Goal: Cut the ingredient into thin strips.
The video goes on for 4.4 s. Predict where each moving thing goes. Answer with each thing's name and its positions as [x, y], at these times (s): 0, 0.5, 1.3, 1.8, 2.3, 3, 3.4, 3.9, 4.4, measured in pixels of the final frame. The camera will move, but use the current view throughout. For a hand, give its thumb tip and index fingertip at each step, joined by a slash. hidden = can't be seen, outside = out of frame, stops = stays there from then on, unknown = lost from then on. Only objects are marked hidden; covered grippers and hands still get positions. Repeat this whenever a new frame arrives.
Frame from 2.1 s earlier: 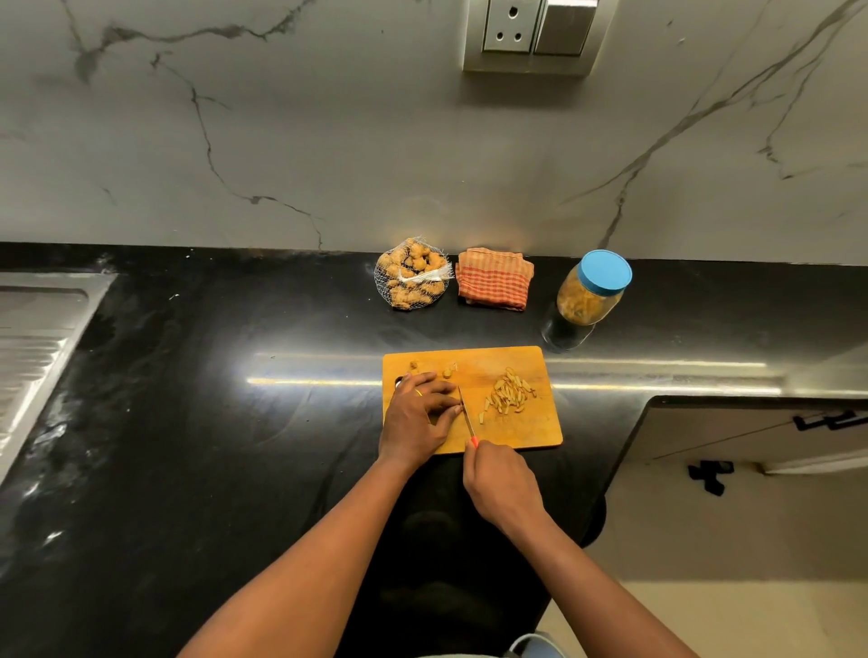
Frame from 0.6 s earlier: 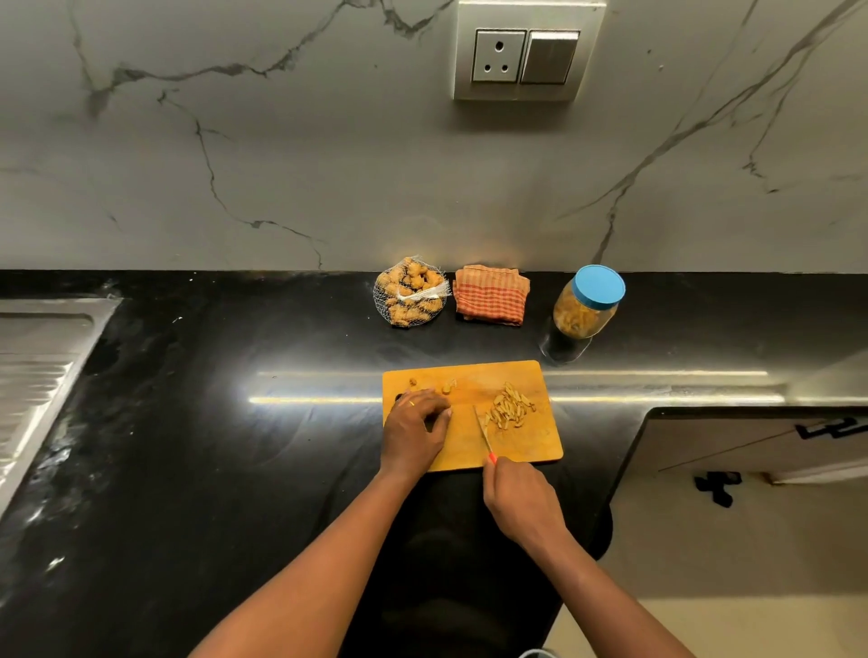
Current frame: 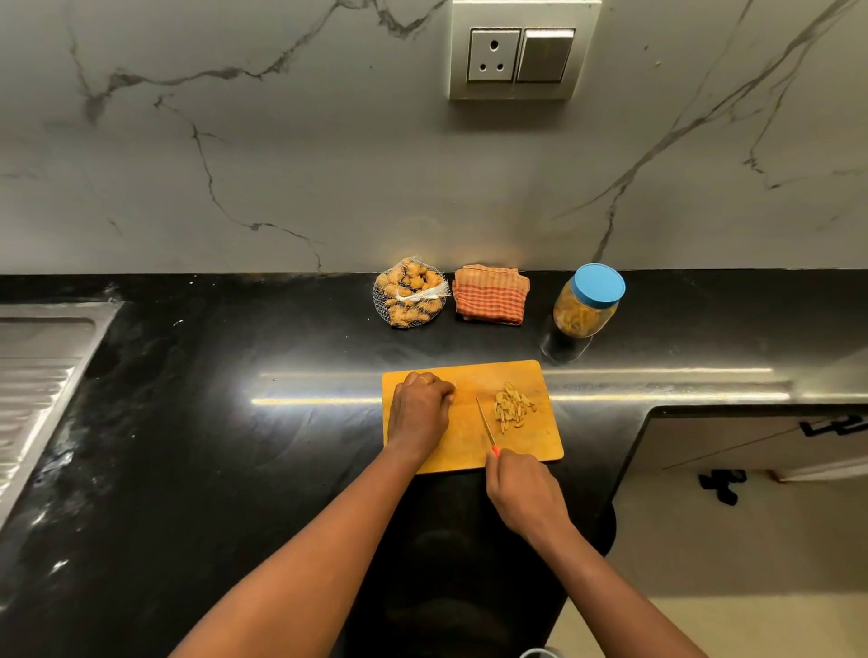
knife with orange-red handle: [495, 448] [491, 455] [481, 464] [497, 479] [487, 467] [484, 467] [483, 467] [501, 478] [486, 468]
small ginger piece: [448, 389] [466, 433] stops
left hand: [450, 392]/[451, 385] [470, 438]/[466, 421] [470, 438]/[467, 430] stops
right hand: [488, 449]/[495, 475] [483, 455]/[491, 482] [478, 464]/[486, 482] [493, 477]/[501, 501] [481, 465]/[485, 493] [479, 466]/[485, 490] [478, 466]/[486, 489] [494, 477]/[501, 506] [479, 470]/[487, 495]

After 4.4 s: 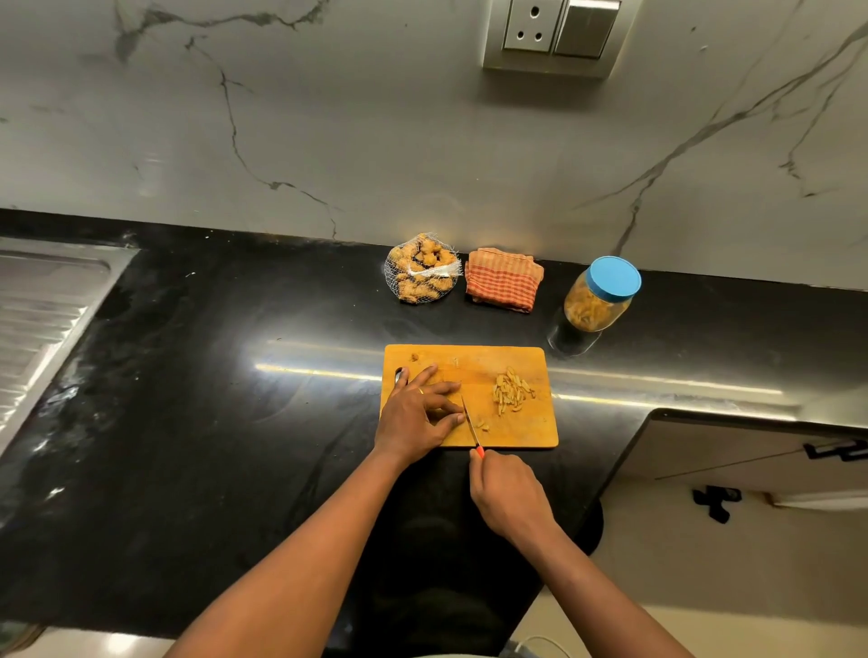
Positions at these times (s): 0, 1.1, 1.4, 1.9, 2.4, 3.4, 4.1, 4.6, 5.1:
knife with orange-red handle: [479, 448] [484, 459] [492, 454] [474, 443] [475, 441] [481, 454] [495, 432] [498, 436] [509, 440]
left hand: [463, 414]/[462, 409] [462, 412]/[460, 407] [459, 411]/[460, 405] [458, 411]/[459, 404] [459, 410]/[459, 404] [458, 412]/[457, 405] [466, 403]/[462, 401] [487, 403]/[467, 375] [480, 384]/[464, 370]
right hand: [472, 449]/[477, 475] [478, 456]/[484, 481] [485, 451]/[489, 483] [466, 441]/[473, 473] [468, 439]/[473, 469] [473, 451]/[480, 475] [488, 428]/[502, 452] [490, 432]/[503, 448] [500, 436]/[513, 453]

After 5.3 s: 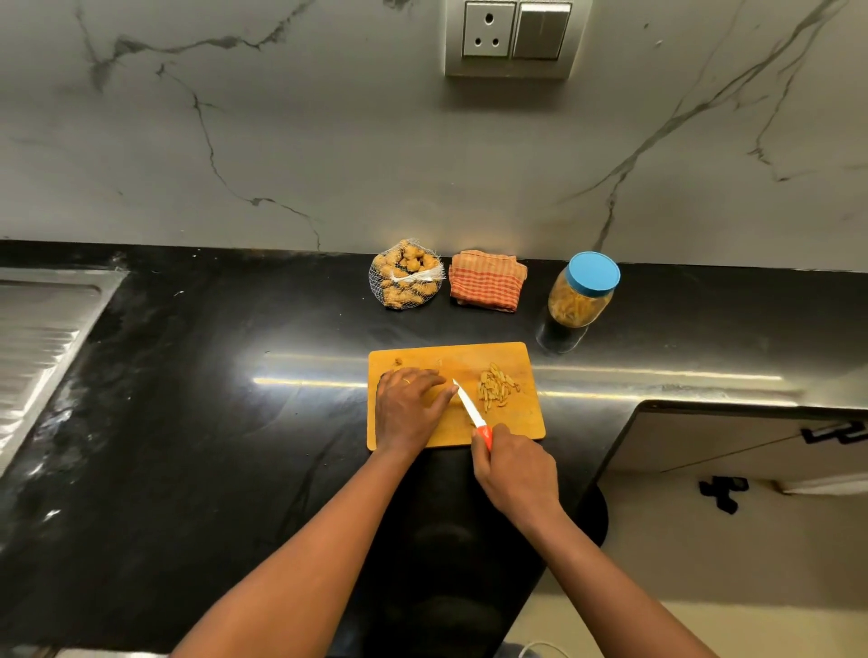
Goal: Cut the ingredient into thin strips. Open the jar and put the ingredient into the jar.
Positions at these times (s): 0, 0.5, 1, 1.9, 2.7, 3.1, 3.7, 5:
knife with orange-red handle: [484, 431] [435, 410] [410, 390] [432, 373] stops
clear jar: [578, 303] [578, 303] [578, 303] [578, 303] [578, 301] [541, 305] [480, 326] [497, 306]
blue jar lid: [593, 273] [593, 273] [593, 273] [593, 273] [587, 268] [553, 265] [479, 286] [514, 264]
left hand: [454, 387]/[442, 381] [434, 384]/[427, 375] [415, 367]/[413, 362] [509, 334]/[508, 308] [601, 305]/[580, 262] [570, 309]/[548, 262] [487, 342]/[473, 288] [492, 328]/[486, 269]
right hand: [476, 427]/[490, 442] [428, 416]/[441, 422] [415, 405]/[420, 402] [507, 342]/[525, 319] [565, 279]/[595, 251] [528, 277]/[560, 253] [456, 298]/[483, 276] [509, 298]/[491, 255]

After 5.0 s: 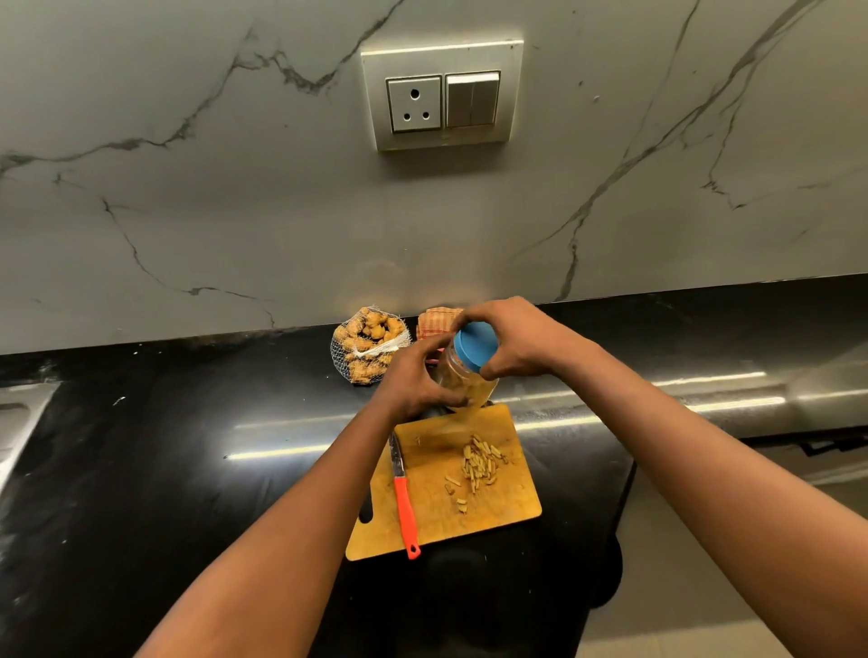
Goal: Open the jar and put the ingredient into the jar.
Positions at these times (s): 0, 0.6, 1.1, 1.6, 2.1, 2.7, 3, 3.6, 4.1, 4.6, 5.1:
blue jar lid: [479, 346] [524, 373] [520, 382] [514, 410] stops
bunch of thin ginger strips: [480, 463] [480, 463] [480, 463] [472, 462] [465, 466] [464, 432] [461, 368] [453, 351] [458, 374] stops
left hand: [468, 402]/[453, 335] [465, 405]/[444, 344] [467, 411]/[430, 347] [445, 460]/[450, 445] [456, 490]/[459, 456] [457, 452]/[461, 425] [456, 390]/[452, 361] [452, 364]/[450, 337] [426, 374]/[423, 363] [409, 445]/[418, 447] [438, 467]/[452, 456]
right hand: [481, 372]/[455, 326] [511, 397]/[531, 360] [514, 403]/[535, 361] [453, 493]/[462, 429] [467, 465]/[464, 450] [458, 438]/[467, 433] [459, 376]/[464, 366] [453, 354]/[457, 339] [476, 365]/[477, 357] [472, 436]/[463, 426] [475, 460]/[464, 449]

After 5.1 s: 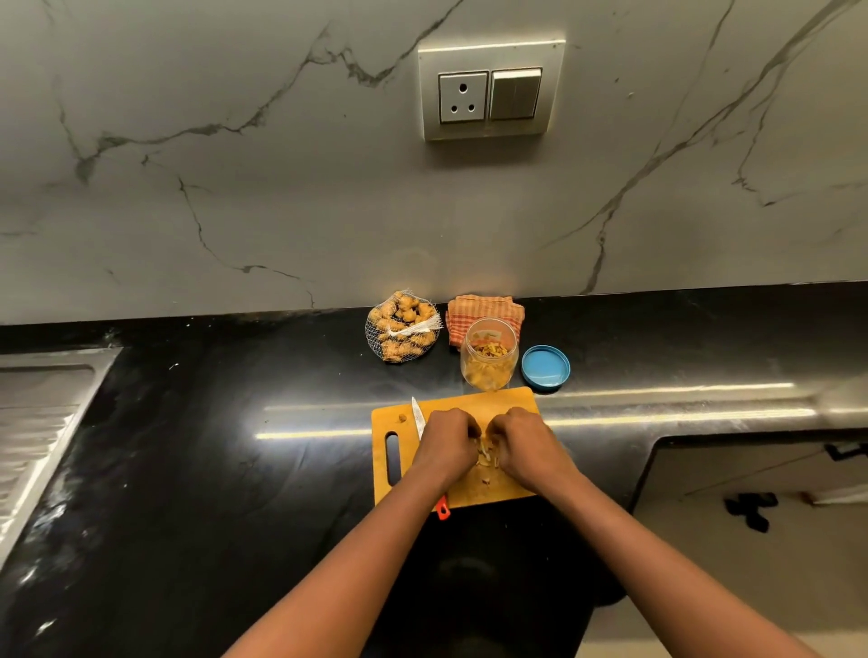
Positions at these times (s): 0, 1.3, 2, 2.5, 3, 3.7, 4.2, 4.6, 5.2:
small bunch of ginger strips: [486, 450] [484, 459] [481, 448] [484, 378] [488, 329] [490, 348] stops
left hand: [463, 440]/[477, 431] [471, 453]/[478, 446] [476, 453]/[482, 447] [481, 383]/[483, 371] [483, 339]/[490, 325] [464, 340]/[464, 337] [461, 436]/[470, 433] [458, 431]/[467, 429] [481, 355]/[480, 345]
right hand: [499, 435]/[489, 426] [482, 465]/[479, 439] [480, 451]/[481, 448] [484, 380]/[488, 374] [494, 325]/[489, 320] [498, 347]/[497, 341] [479, 428]/[470, 423] [480, 437]/[474, 435] [491, 356]/[493, 354]

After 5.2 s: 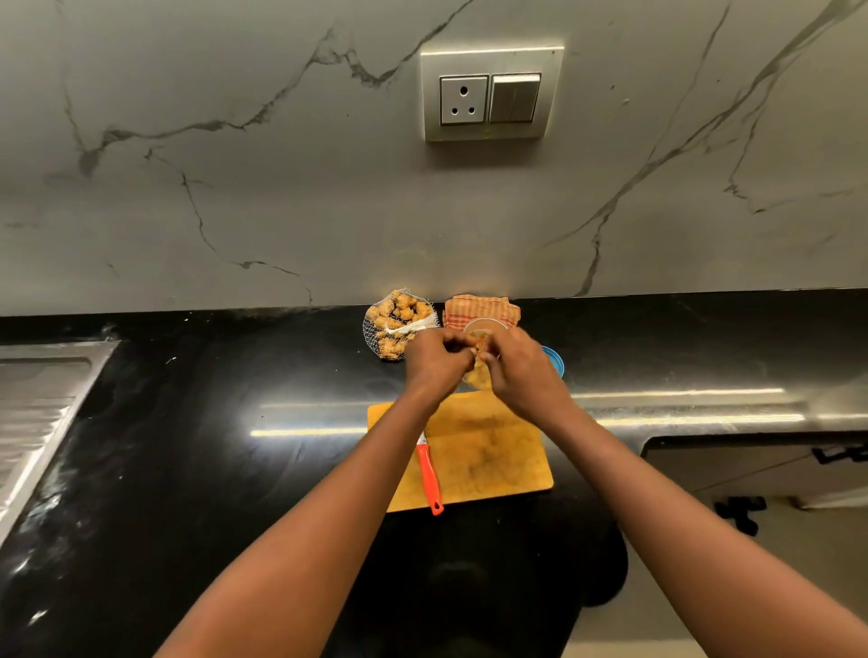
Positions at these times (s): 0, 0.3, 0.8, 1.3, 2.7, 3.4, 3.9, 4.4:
blue jar lid: [552, 362] [552, 362] [552, 362] [552, 362] [491, 311] [484, 323] [477, 324] [477, 326]
left hand: [476, 353]/[476, 344] [470, 329]/[474, 321] [474, 331]/[479, 322] [480, 323]/[470, 306] [502, 366]/[474, 329] [502, 373]/[471, 328] stops
right hand: [486, 354]/[489, 352] [496, 324]/[496, 326] [492, 330]/[487, 328] [533, 361]/[543, 326] [465, 339]/[502, 309] [482, 358]/[489, 321] [479, 356]/[467, 313] [491, 355]/[454, 326]

